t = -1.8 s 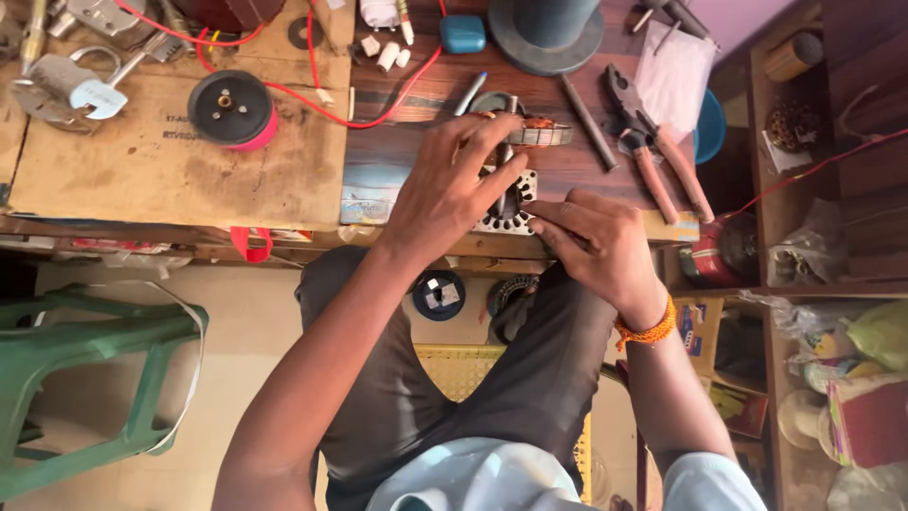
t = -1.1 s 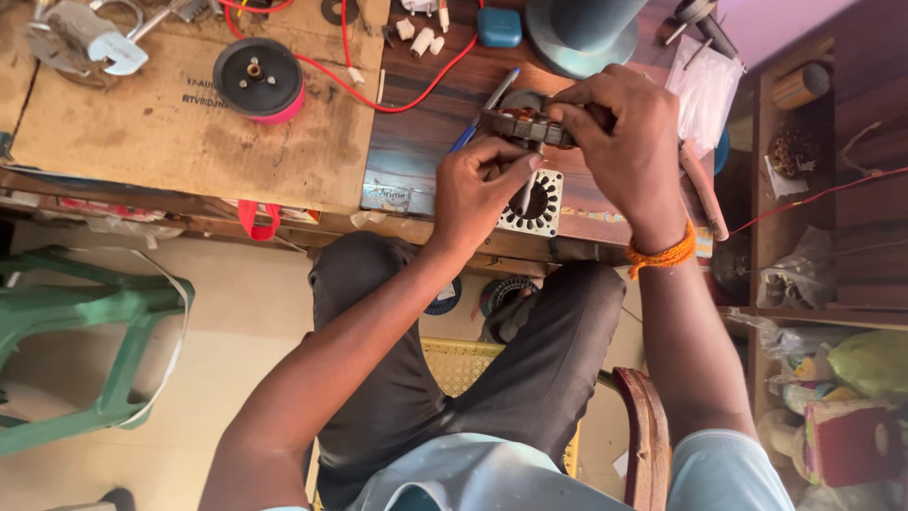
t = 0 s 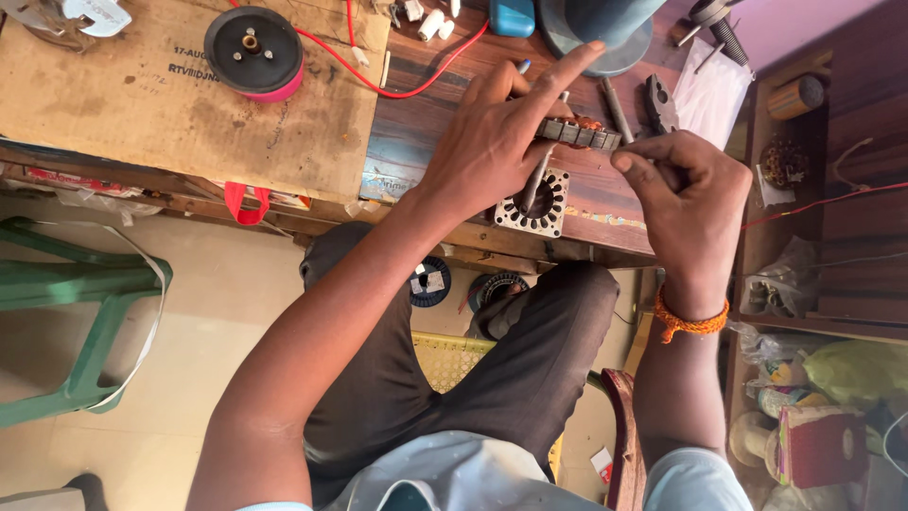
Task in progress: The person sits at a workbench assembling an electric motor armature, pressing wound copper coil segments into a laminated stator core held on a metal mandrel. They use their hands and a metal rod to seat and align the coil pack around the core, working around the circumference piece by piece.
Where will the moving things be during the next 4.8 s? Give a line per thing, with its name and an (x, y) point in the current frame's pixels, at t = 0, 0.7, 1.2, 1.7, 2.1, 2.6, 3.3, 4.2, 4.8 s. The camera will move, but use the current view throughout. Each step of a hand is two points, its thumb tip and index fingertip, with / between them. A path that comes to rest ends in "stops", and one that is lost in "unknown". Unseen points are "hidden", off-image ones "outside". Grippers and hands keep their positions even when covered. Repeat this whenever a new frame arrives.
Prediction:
round copper-wound motor core on a shaft: (559, 131) (555, 132) (549, 124) (545, 124) (539, 124) (534, 120) (541, 128) stops
left hand: (576, 154)/(593, 45) (547, 153)/(564, 109) (556, 154)/(566, 83) (526, 158)/(544, 145) (536, 153)/(519, 151) (539, 158)/(514, 152) (541, 133)/(596, 93) (549, 152)/(565, 114) (534, 167)/(537, 153)
right hand: (621, 152)/(632, 152) (590, 168)/(594, 160) (554, 187)/(559, 178) (555, 231)/(553, 210) (585, 159)/(589, 151) (568, 85)/(565, 81) (623, 93)/(623, 85) (566, 181)/(570, 175) (545, 219)/(546, 203)

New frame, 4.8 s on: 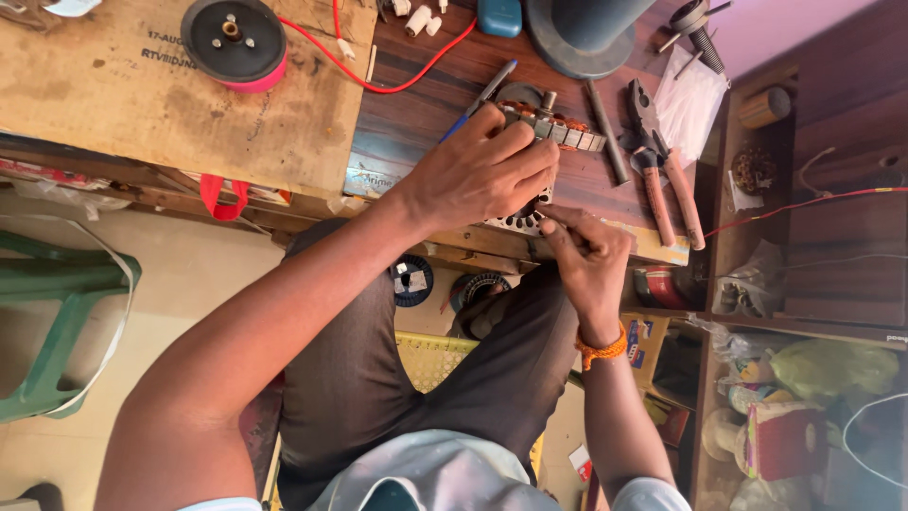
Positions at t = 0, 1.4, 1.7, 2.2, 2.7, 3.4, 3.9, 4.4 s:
left hand: (538, 170)/(542, 155) (540, 137)/(611, 98) (537, 142)/(585, 60) (540, 147)/(576, 79) (534, 146)/(564, 102) (533, 145)/(560, 104) (536, 165)/(569, 165) (528, 165)/(550, 150)
right hand: (545, 225)/(546, 208) (636, 103)/(638, 99) (619, 164)/(625, 159) (565, 178)/(572, 174) (575, 182)/(582, 177) (575, 187)/(582, 182) (539, 216)/(544, 209) (573, 218)/(571, 203)

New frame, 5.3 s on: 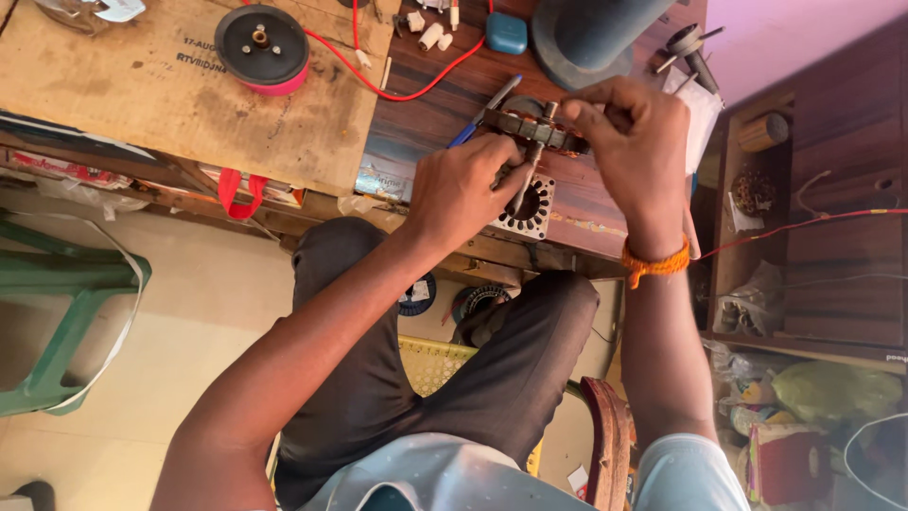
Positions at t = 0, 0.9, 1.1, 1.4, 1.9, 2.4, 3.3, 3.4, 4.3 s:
left hand: (530, 169)/(507, 165) (544, 143)/(598, 122) (543, 152)/(592, 66) (539, 150)/(570, 53) (531, 170)/(549, 170) (539, 173)/(524, 164) (542, 153)/(532, 158) (542, 148)/(529, 153) (555, 157)/(575, 39)
right hand: (573, 105)/(576, 102) (623, 100)/(624, 99) (658, 122)/(659, 116) (585, 179)/(591, 170) (534, 224)/(536, 212) (588, 155)/(596, 144) (579, 101)/(581, 99) (594, 92)/(597, 88) (585, 203)/(587, 194)

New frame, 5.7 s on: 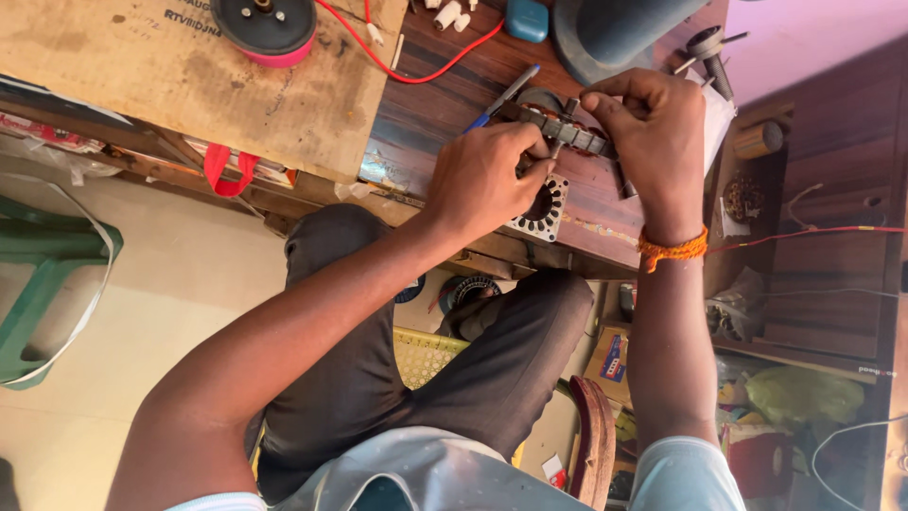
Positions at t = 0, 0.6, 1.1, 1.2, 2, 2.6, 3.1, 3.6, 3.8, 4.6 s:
round copper-wound motor core on a shaft: (559, 131) (568, 134) (564, 134) (564, 133) (558, 133) (544, 136) (590, 145) (555, 140) stops
left hand: (550, 165)/(535, 156) (561, 145)/(629, 87) (559, 152)/(606, 111) (561, 151)/(606, 89) (548, 181)/(539, 176) (536, 162)/(530, 164) (543, 175)/(574, 130) (525, 167)/(573, 60) (518, 164)/(565, 59) (523, 198)/(544, 188)
right hand: (590, 97)/(591, 94) (668, 107)/(671, 105) (561, 197)/(568, 189) (549, 196)/(554, 188) (614, 165)/(623, 158) (585, 113)/(585, 105) (577, 133)/(587, 131) (621, 152)/(622, 153) (585, 184)/(587, 184) (553, 248)/(560, 233)

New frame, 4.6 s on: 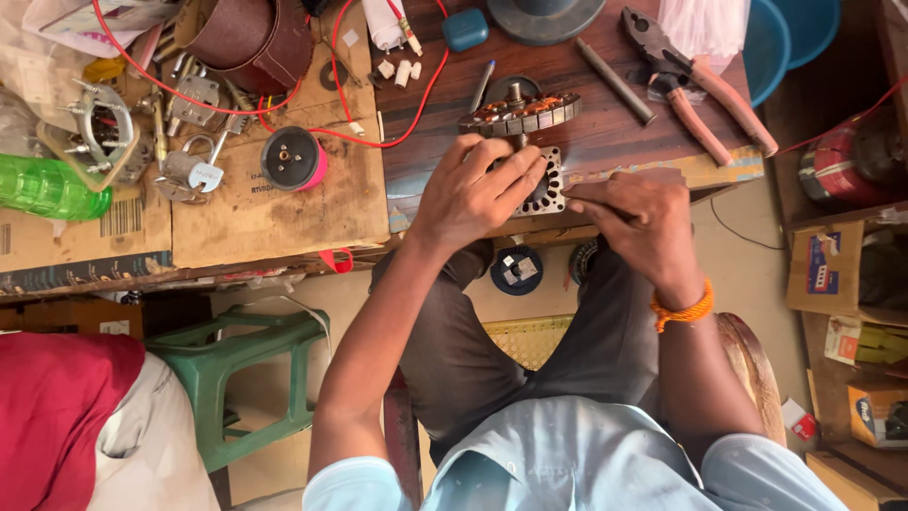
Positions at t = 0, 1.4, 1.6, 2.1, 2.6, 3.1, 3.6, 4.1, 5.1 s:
left hand: (522, 178)/(534, 161) (512, 151)/(506, 144) (528, 134)/(530, 72) (519, 145)/(518, 63) (522, 143)/(493, 45) (522, 142)/(484, 44) (524, 140)/(499, 53) (524, 176)/(534, 160) (531, 151)/(530, 143)
right hand: (576, 205)/(574, 190) (555, 45)/(561, 32) (579, 29)/(592, 18) (553, 169)/(558, 155) (561, 156)/(576, 149) (563, 165)/(591, 167) (550, 184)/(556, 177) (563, 210)/(561, 194) (539, 76)/(537, 70)

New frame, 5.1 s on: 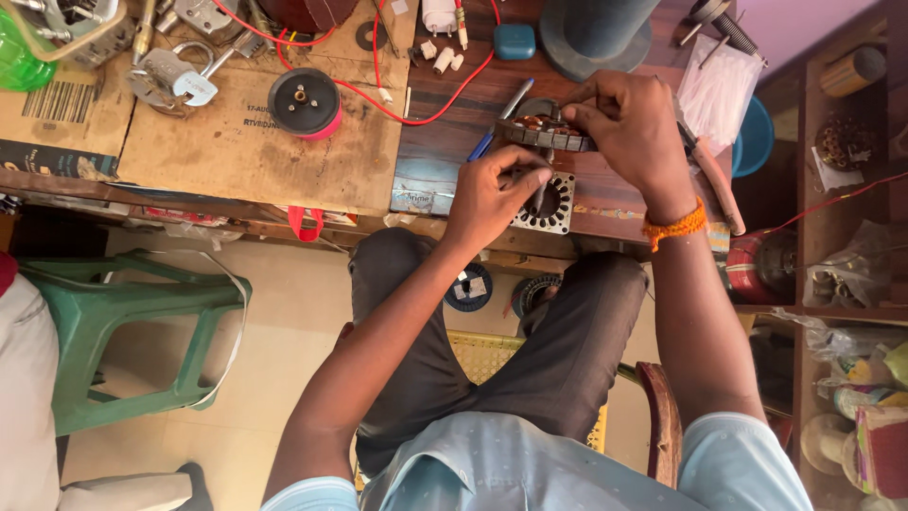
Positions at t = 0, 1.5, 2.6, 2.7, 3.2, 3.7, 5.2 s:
left hand: (545, 174)/(544, 166) (537, 190)/(553, 181) (568, 174)/(565, 161) (546, 152)/(608, 126) (545, 140)/(590, 117) (563, 160)/(564, 119) (541, 185)/(545, 178)
right hand: (574, 108)/(573, 103) (569, 224)/(569, 213) (630, 91)/(638, 89) (652, 93)/(653, 97) (644, 113)/(646, 115) (630, 105)/(633, 107) (611, 213)/(611, 203)

